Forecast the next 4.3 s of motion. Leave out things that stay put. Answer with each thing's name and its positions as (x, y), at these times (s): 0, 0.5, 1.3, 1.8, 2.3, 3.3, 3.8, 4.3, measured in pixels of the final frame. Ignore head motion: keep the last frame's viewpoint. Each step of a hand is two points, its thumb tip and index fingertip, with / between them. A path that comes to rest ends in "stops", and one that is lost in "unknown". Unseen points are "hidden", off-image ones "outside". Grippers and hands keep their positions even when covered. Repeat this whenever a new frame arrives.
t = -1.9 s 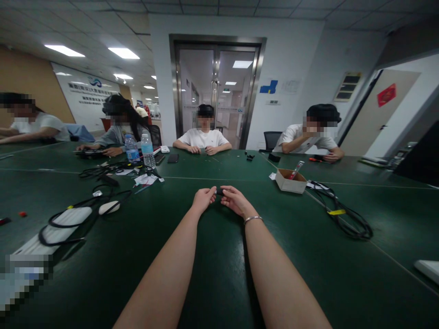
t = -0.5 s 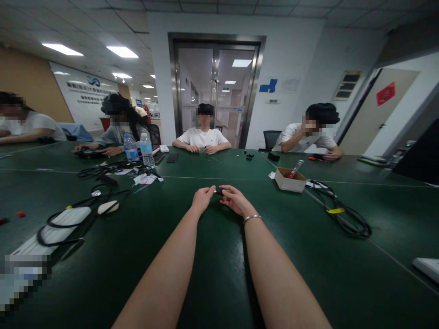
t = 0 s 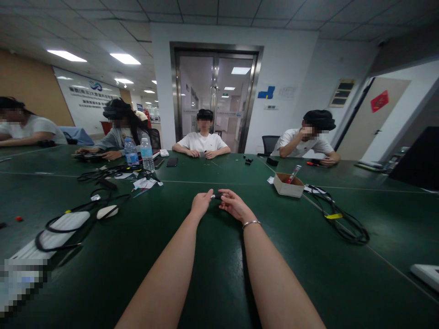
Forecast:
left hand: (212, 189)/(210, 202) (217, 195)/(215, 195) stops

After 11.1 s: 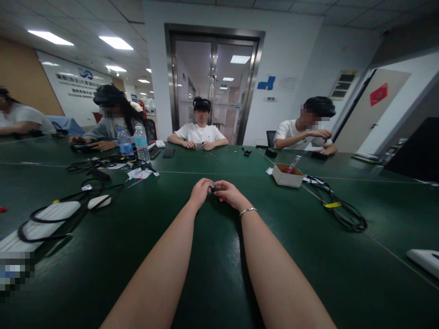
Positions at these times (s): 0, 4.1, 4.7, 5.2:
right hand: (214, 195)/(214, 186) (285, 209)/(277, 196) (215, 189)/(214, 183) (220, 189)/(218, 182)

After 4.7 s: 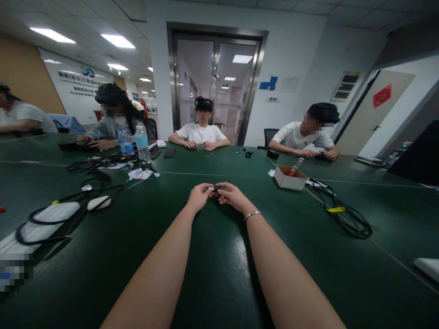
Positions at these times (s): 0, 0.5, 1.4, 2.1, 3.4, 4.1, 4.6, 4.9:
left hand: (212, 190)/(214, 187) (215, 186)/(215, 191) (209, 183)/(209, 194) (207, 183)/(207, 196) (211, 185)/(211, 193) (213, 185)/(211, 187) stops

